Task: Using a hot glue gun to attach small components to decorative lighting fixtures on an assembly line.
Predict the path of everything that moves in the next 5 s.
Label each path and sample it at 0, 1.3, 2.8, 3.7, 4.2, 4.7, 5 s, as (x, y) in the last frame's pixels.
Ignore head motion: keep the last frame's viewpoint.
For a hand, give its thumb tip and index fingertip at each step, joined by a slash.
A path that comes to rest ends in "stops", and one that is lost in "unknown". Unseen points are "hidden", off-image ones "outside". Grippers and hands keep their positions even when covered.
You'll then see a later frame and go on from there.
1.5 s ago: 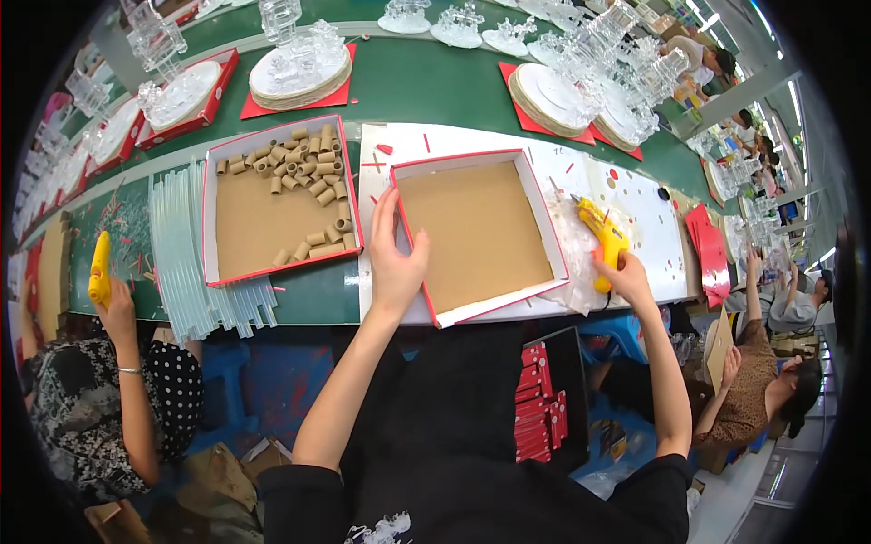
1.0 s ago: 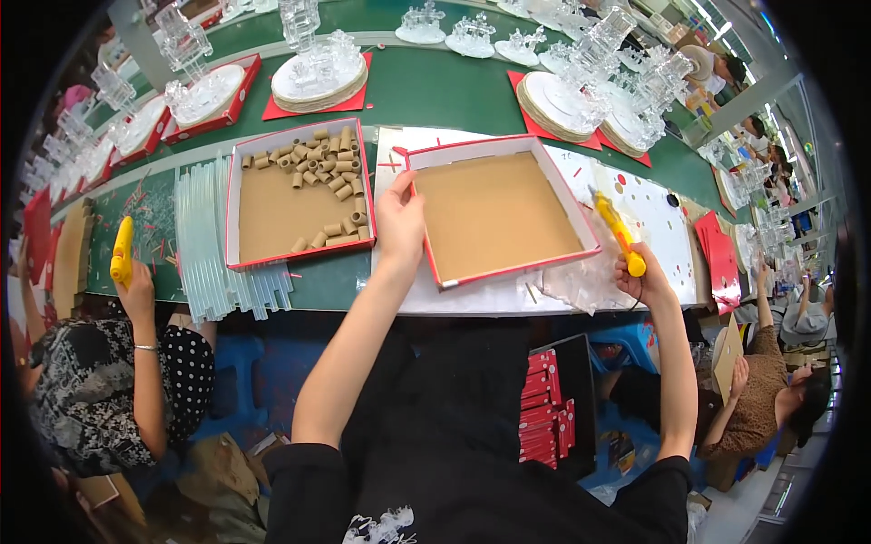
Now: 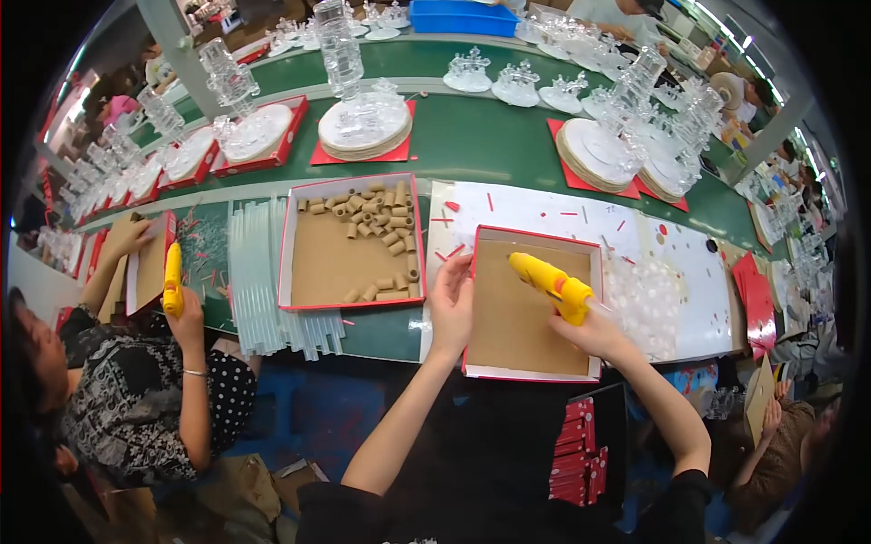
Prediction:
shallow red cardboard box: (532, 305) (545, 309) (545, 306) (543, 307) (543, 307) (575, 307) (632, 320)
yellow hot glue gun: (555, 284) (620, 297) (585, 351) (621, 365) (632, 371) (694, 304) (694, 304)
left hand: (471, 279)/(470, 256) (472, 283)/(474, 262) (472, 283)/(474, 263) (475, 283)/(478, 267) (470, 282)/(474, 266) (476, 263)/(477, 244) (574, 154)/(549, 114)
right hand: (553, 323)/(554, 308) (605, 326)/(603, 317) (579, 391)/(566, 369) (609, 405)/(605, 386) (620, 408)/(624, 401) (678, 325)/(662, 338) (677, 327)/(663, 342)

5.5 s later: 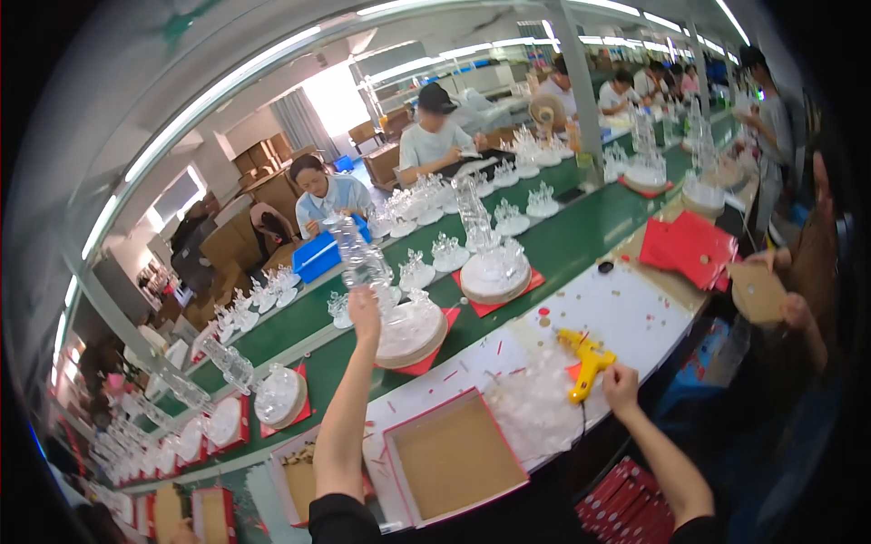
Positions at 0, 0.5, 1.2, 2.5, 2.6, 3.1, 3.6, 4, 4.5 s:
shallow red cardboard box: (453, 457) (453, 457) (453, 457) (453, 457) (453, 457) (470, 454) (474, 456) (464, 453) (454, 538)
clear plastic figure lamp on round base: (388, 302) (382, 421) (415, 446) (433, 441) (436, 441) (436, 441) (470, 429) (430, 430) (380, 542)
left hand: (369, 288)/(366, 286) (340, 431)/(347, 426) (377, 443)/(374, 433) (411, 451)/(414, 447) (410, 448)/(410, 447) (413, 514)/(415, 502) (472, 542)/(459, 510) (480, 530)/(470, 506) (411, 522)/(445, 503)
right hand: (611, 365)/(611, 378) (618, 364)/(618, 376) (606, 373)/(606, 378) (470, 429)/(464, 422) (467, 423)/(462, 418) (532, 487)/(530, 475) (537, 475)/(533, 458) (432, 436)/(417, 381) outside/(440, 445)

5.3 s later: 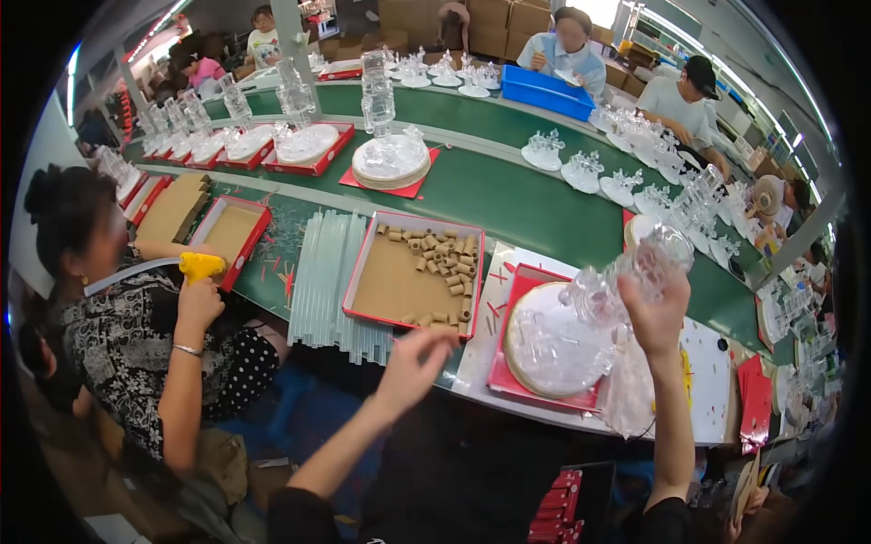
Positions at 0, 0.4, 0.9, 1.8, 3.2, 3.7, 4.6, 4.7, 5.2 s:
yellow hot glue gun: (687, 378) (687, 378) (676, 382) (635, 422) (609, 424) (612, 425) (655, 399) stops
small cardboard tube: hidden hidden (487, 366) (522, 390) (525, 401) (529, 402) (526, 401) (529, 403) (572, 452)
left hand: (448, 345)/(455, 333) (454, 309)/(456, 299) (480, 367)/(484, 358) (516, 388)/(523, 381) (520, 403)/(522, 391) (525, 409)/(524, 390) (525, 404)/(530, 388) (529, 407)/(534, 393) (565, 458)/(574, 443)
right hand: (622, 282)/(636, 247) (669, 383)/(675, 378) (663, 391)/(659, 409) (640, 460)/(616, 421) (603, 458)/(599, 430) (604, 460)/(600, 433) (659, 409)/(645, 410) (656, 414)/(644, 423) (579, 458)/(580, 438)

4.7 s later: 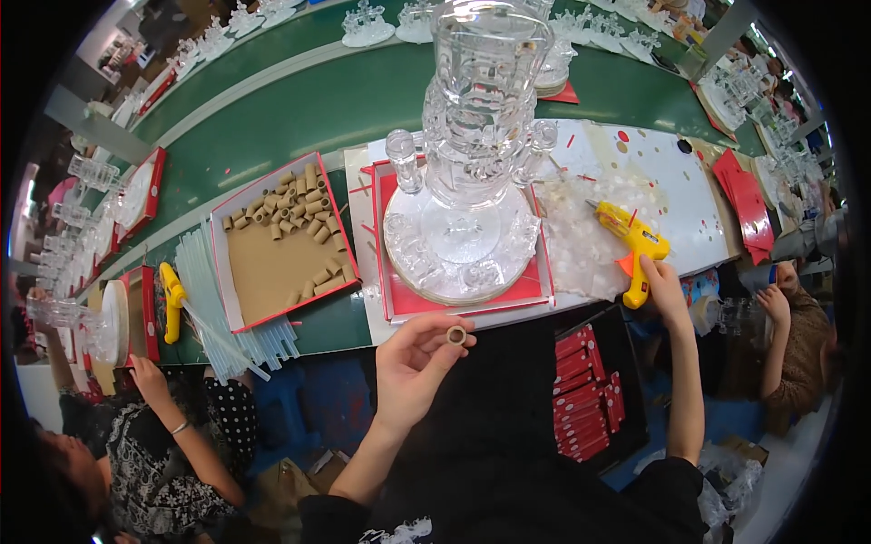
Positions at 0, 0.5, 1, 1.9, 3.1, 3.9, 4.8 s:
yellow hot glue gun: (637, 242) (633, 242) (633, 242) (633, 242) (633, 242) (630, 244) (630, 334)
small cardboard tube: (456, 335) (548, 363) (585, 330) (553, 301) (546, 302) (535, 301) (530, 295)
small white plastic cap: hidden hidden hidden (538, 300) (535, 301) (523, 302) (518, 295)
left hand: (458, 340)/(457, 318) (543, 371)/(546, 350) (537, 309)/(554, 290) (531, 309)/(537, 289) (531, 310)/(535, 290) (519, 311)/(522, 293) (515, 301)/(521, 286)
right hand: (643, 258)/(634, 270) (560, 367)/(551, 340) (597, 328)/(588, 319) (559, 310)/(559, 290) (553, 312)/(552, 292) (634, 278)/(643, 269) (623, 378)/(611, 337)

